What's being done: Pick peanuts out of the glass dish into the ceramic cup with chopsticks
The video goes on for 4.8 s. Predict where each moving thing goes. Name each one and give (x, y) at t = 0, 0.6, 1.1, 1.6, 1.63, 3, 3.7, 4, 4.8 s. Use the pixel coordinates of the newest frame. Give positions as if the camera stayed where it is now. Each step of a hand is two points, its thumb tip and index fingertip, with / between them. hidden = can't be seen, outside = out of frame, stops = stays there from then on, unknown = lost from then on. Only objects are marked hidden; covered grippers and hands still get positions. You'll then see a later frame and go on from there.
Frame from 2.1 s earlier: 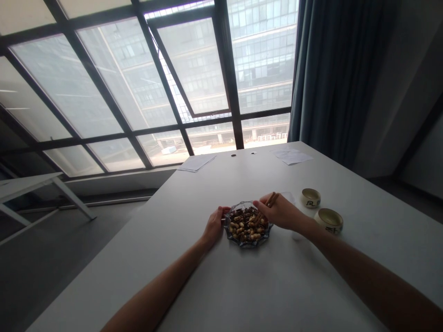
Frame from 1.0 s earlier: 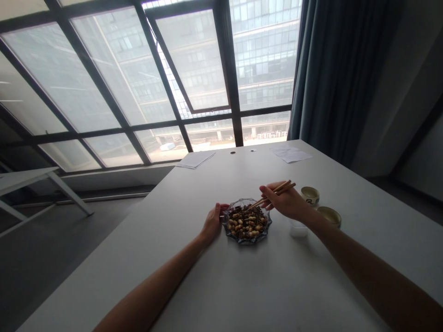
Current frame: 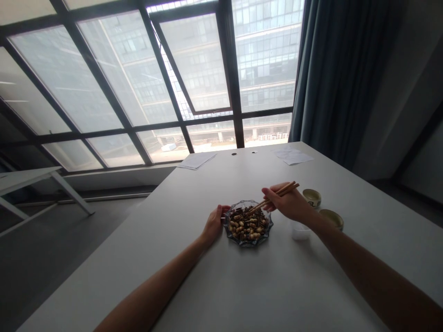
pair of wooden chopsticks: (272, 198) (353, 179) (348, 182) (349, 181) (349, 181) (342, 166) (342, 166) (347, 170) (316, 175)
right hand: (260, 190)/(264, 201) (330, 171)/(339, 181) (325, 175)/(339, 184) (326, 174)/(339, 184) (326, 175)/(339, 184) (330, 157)/(333, 168) (330, 157)/(332, 167) (333, 162)/(338, 171) (300, 166)/(302, 178)

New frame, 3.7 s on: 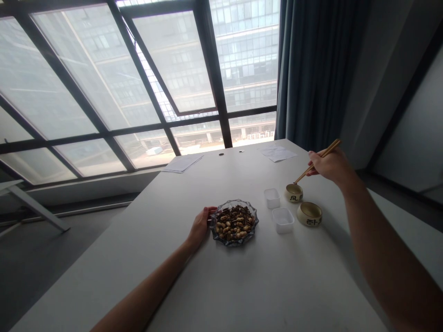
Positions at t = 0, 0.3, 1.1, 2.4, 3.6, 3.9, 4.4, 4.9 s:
pair of wooden chopsticks: (317, 161) (322, 164) (293, 171) (250, 202) (337, 171) (320, 161) (256, 202) (253, 208)
right hand: (306, 153)/(309, 163) (310, 158)/(314, 166) (278, 164)/(281, 175) (237, 197)/(243, 207) (317, 163)/(322, 171) (300, 153)/(302, 164) (241, 199)/(250, 210) (236, 214)/(243, 221)

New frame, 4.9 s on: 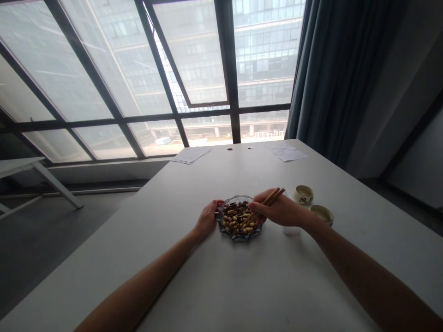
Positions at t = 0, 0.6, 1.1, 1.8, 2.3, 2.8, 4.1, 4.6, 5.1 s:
pair of wooden chopsticks: (264, 205) (263, 206) (262, 205) (308, 180) (341, 181) (334, 183) (262, 208) (262, 207) (265, 204)
right hand: (247, 209)/(253, 216) (245, 211)/(251, 218) (246, 208)/(254, 216) (288, 175)/(291, 185) (317, 176)/(331, 187) (310, 178)/(322, 189) (244, 211)/(254, 221) (245, 207)/(253, 217) (248, 205)/(258, 215)

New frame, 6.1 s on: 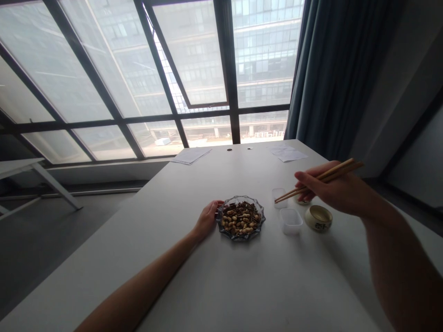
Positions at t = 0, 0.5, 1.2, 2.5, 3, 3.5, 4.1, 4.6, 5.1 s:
pair of wooden chopsticks: (316, 182) (342, 182) (255, 207) (254, 208) (347, 177) (344, 176) (253, 206) (249, 211) (248, 214)
right hand: (293, 176)/(295, 187) (317, 177)/(324, 186) (240, 206)/(243, 213) (240, 205)/(246, 216) (322, 168)/(324, 178) (323, 168)/(328, 176) (242, 207)/(245, 216) (240, 216)/(242, 220) (239, 217)/(244, 224)

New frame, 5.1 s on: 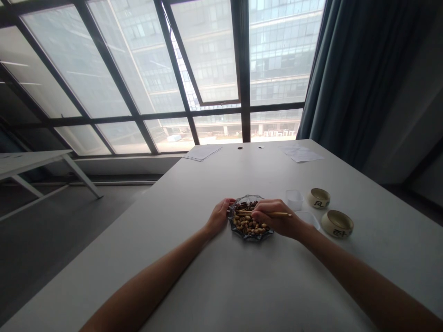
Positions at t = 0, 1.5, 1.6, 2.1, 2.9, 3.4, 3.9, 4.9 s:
pair of wooden chopsticks: (263, 213) (383, 179) (378, 174) (279, 213) (272, 216) (360, 177) (387, 180) (270, 209)
right hand: (253, 216)/(258, 224) (358, 174)/(355, 181) (350, 167)/(346, 176) (259, 214)/(264, 224) (255, 216)/(262, 227) (331, 164)/(329, 178) (357, 171)/(362, 179) (260, 199)/(261, 210)

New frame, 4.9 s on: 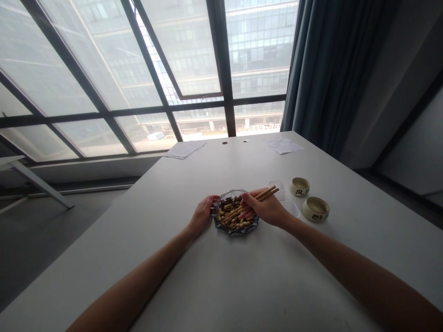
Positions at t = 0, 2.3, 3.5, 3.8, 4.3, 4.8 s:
pair of wooden chopsticks: (251, 204) hidden (263, 202) (254, 208) (253, 206) (256, 207)

